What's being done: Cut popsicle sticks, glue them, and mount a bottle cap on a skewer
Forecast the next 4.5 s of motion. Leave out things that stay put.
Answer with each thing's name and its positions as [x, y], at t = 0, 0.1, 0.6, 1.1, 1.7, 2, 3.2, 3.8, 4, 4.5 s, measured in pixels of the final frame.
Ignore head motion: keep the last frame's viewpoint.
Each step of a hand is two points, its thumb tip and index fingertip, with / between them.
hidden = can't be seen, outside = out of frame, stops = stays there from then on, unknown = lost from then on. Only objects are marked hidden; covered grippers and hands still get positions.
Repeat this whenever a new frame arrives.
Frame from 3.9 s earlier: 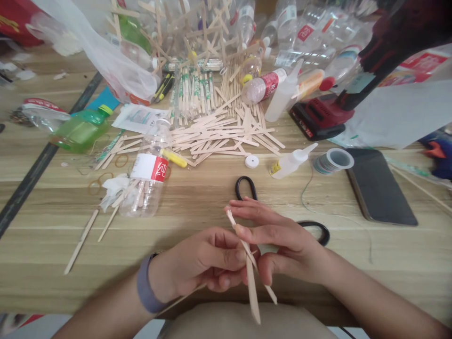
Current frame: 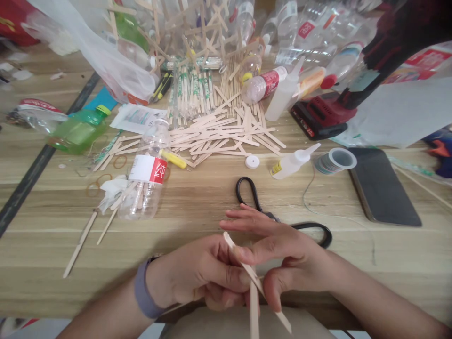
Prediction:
crossed popsicle sticks on a skewer: [254, 278] [254, 278] [254, 278] [254, 279] [254, 279] [254, 278] [258, 271] [252, 248] [225, 220] [197, 208]
black-handled scissors: [273, 218] [273, 218] [273, 218] [273, 218] [273, 218] [273, 218] [273, 218] [273, 223] [279, 229] [305, 241]
left hand: [263, 283]/[252, 302] [261, 281]/[252, 298] [265, 280]/[253, 300] [266, 285]/[253, 300] [265, 287]/[253, 299] [263, 283]/[251, 298] [266, 273]/[255, 300] [257, 253]/[249, 279] [226, 226]/[221, 256] [201, 217]/[207, 243]

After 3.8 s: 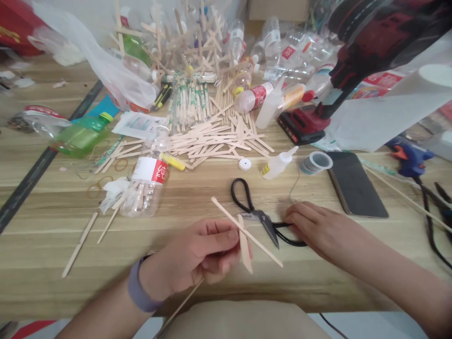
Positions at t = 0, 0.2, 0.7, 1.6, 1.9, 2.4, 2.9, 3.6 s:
crossed popsicle sticks on a skewer: [243, 232] [220, 208] [197, 195] [243, 223] [248, 227] [253, 230] [254, 233] [256, 236]
black-handled scissors: [264, 219] [269, 224] [288, 228] [297, 213] [296, 223] [282, 241] [271, 239] [270, 242]
left hand: [247, 233]/[241, 258] [221, 212]/[217, 238] [201, 202]/[206, 222] [240, 222]/[246, 254] [246, 221]/[247, 257] [250, 228]/[258, 262] [252, 231]/[257, 261] [257, 233]/[235, 283]
right hand: [293, 221]/[283, 225] [300, 233]/[296, 236] [341, 262]/[343, 289] [279, 255]/[272, 204] [286, 234]/[281, 213] [277, 254]/[277, 238] [273, 255]/[270, 240] [272, 256]/[266, 246]

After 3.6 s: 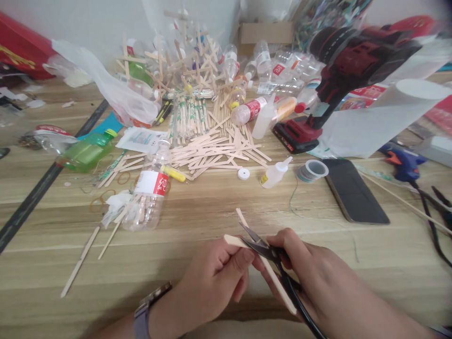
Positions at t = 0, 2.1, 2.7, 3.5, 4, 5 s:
crossed popsicle sticks on a skewer: [257, 248] [252, 244] [258, 254] [261, 259] [259, 255] [256, 258]
black-handled scissors: [271, 253] [274, 210] stops
left hand: [257, 244]/[238, 298] [250, 240]/[257, 271] [258, 251]/[262, 283] [262, 254]/[261, 292] [259, 252]/[261, 284] [265, 260]/[256, 287]
right hand: [274, 268]/[268, 258] [289, 216]/[281, 209] [249, 211]/[239, 216] [249, 217]/[248, 225] [255, 208]/[264, 225] [255, 279]/[242, 239]

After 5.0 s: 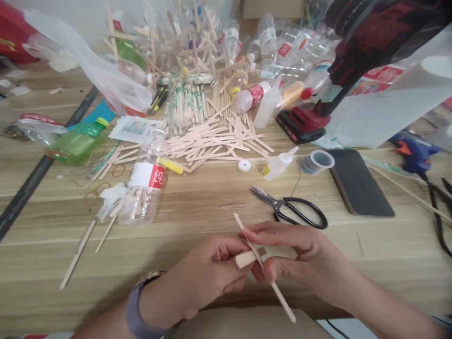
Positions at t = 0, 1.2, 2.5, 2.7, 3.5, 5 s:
crossed popsicle sticks on a skewer: [256, 254] [252, 236] [251, 246] [251, 246] [250, 242] [249, 236]
left hand: [266, 256]/[256, 282] [257, 234]/[249, 264] [259, 242]/[254, 276] [258, 240]/[255, 275] [258, 241]/[255, 271] [256, 232]/[247, 261]
right hand: [255, 276]/[242, 235] [258, 253]/[238, 218] [256, 265]/[228, 225] [257, 264]/[229, 221] [256, 255]/[226, 220] [257, 253]/[236, 216]

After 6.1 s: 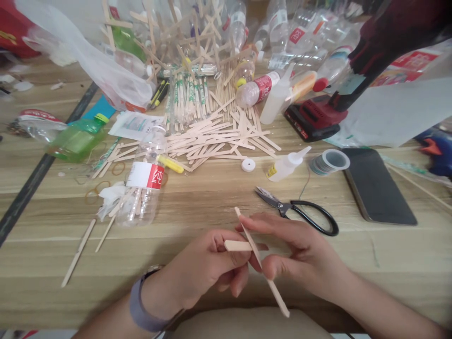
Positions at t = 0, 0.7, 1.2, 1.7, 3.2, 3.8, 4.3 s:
right hand: [260, 276]/[238, 220] [261, 274]/[232, 226] [263, 273]/[230, 232] [259, 270]/[231, 231] [266, 284]/[237, 228] [262, 281]/[230, 233] [261, 280]/[230, 230]

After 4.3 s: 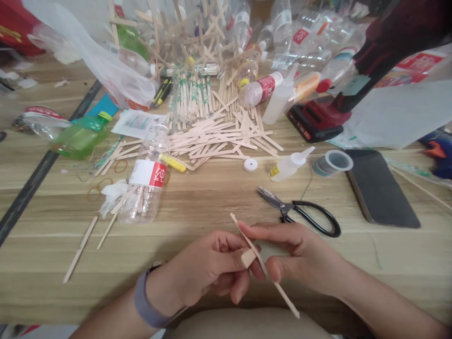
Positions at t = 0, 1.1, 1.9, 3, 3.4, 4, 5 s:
left hand: [262, 251]/[257, 280] [259, 245]/[256, 269] [258, 245]/[257, 270] [258, 248]/[257, 272] [257, 246]/[257, 271] [260, 246]/[256, 271] [260, 246]/[260, 272]
right hand: [263, 278]/[231, 229] [263, 261]/[231, 222] [263, 260]/[232, 224] [266, 263]/[233, 224] stops

